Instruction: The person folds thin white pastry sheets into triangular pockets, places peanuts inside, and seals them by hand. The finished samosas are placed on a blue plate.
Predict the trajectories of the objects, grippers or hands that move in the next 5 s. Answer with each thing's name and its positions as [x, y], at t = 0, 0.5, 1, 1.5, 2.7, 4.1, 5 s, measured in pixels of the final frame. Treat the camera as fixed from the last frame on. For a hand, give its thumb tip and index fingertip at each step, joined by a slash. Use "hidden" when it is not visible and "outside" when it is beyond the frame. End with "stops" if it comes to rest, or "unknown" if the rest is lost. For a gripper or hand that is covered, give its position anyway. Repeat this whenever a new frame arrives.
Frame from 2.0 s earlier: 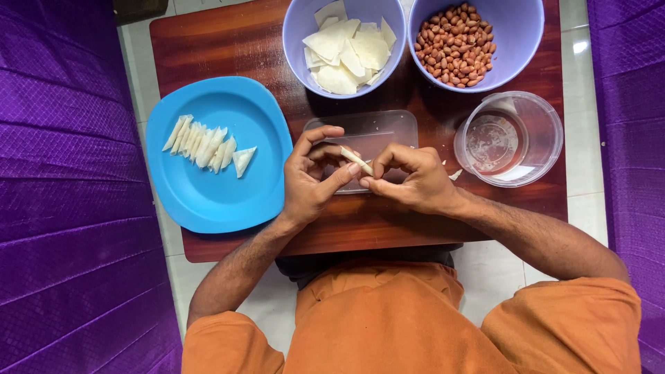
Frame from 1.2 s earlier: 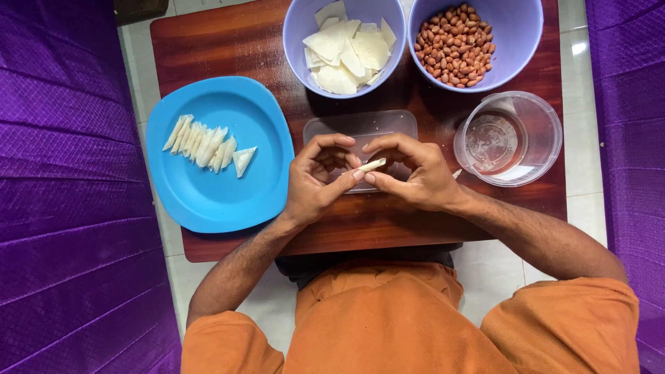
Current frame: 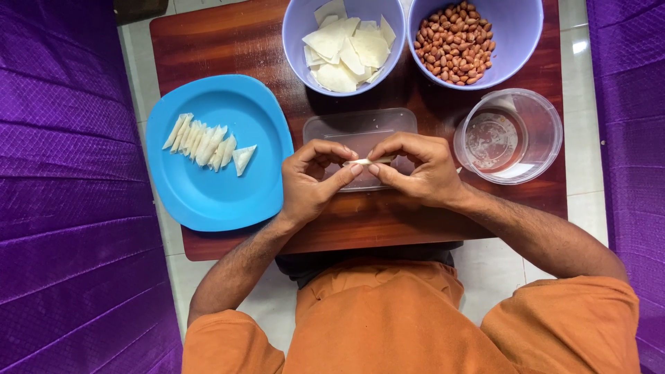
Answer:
rolled white pastry piece: [367, 162] [371, 160] [362, 166] [354, 168] [259, 157] hidden [216, 170]
triangular folded white pastry: [243, 158] [243, 158] [243, 158] [243, 158] [253, 184] [245, 188] [245, 188]
left hand: [360, 169]/[349, 154] [361, 165]/[349, 152] [350, 167]/[347, 168] [241, 175]/[228, 173] [247, 183]/[243, 182] [222, 167]/[218, 163] [223, 174]/[215, 169]
right hand: [373, 167]/[373, 160] [372, 165]/[372, 156] [368, 164]/[365, 157] [360, 166]/[356, 163] [272, 156]/[263, 152] [233, 154]/[236, 149] [225, 168]/[219, 167]

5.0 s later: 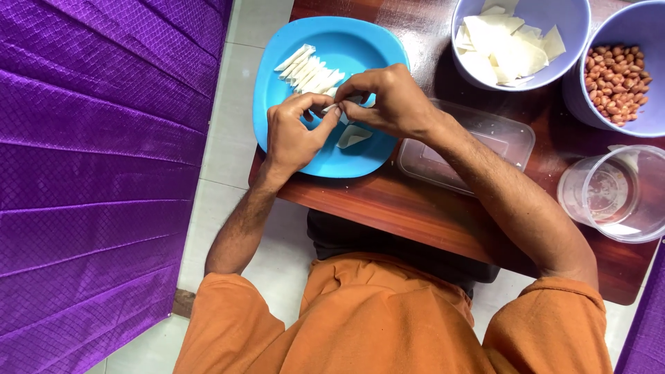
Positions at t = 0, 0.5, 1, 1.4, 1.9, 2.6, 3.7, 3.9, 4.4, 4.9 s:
left hand: [335, 113]/[331, 104] [337, 118]/[336, 100] [338, 116]/[333, 103] [337, 116]/[333, 103] [335, 114]/[330, 104] [325, 110]/[324, 107] [320, 109]/[324, 103] [320, 108]/[324, 101] [321, 111]/[327, 103] [349, 137]/[344, 127]
right hand: [344, 108]/[341, 104] [347, 110]/[344, 105] [347, 113]/[342, 104] [348, 114]/[344, 108] [343, 107]/[341, 100] [355, 101]/[348, 91] [343, 100]/[342, 99] [341, 100]/[342, 100] [349, 102]/[342, 94] [359, 96]/[356, 88]

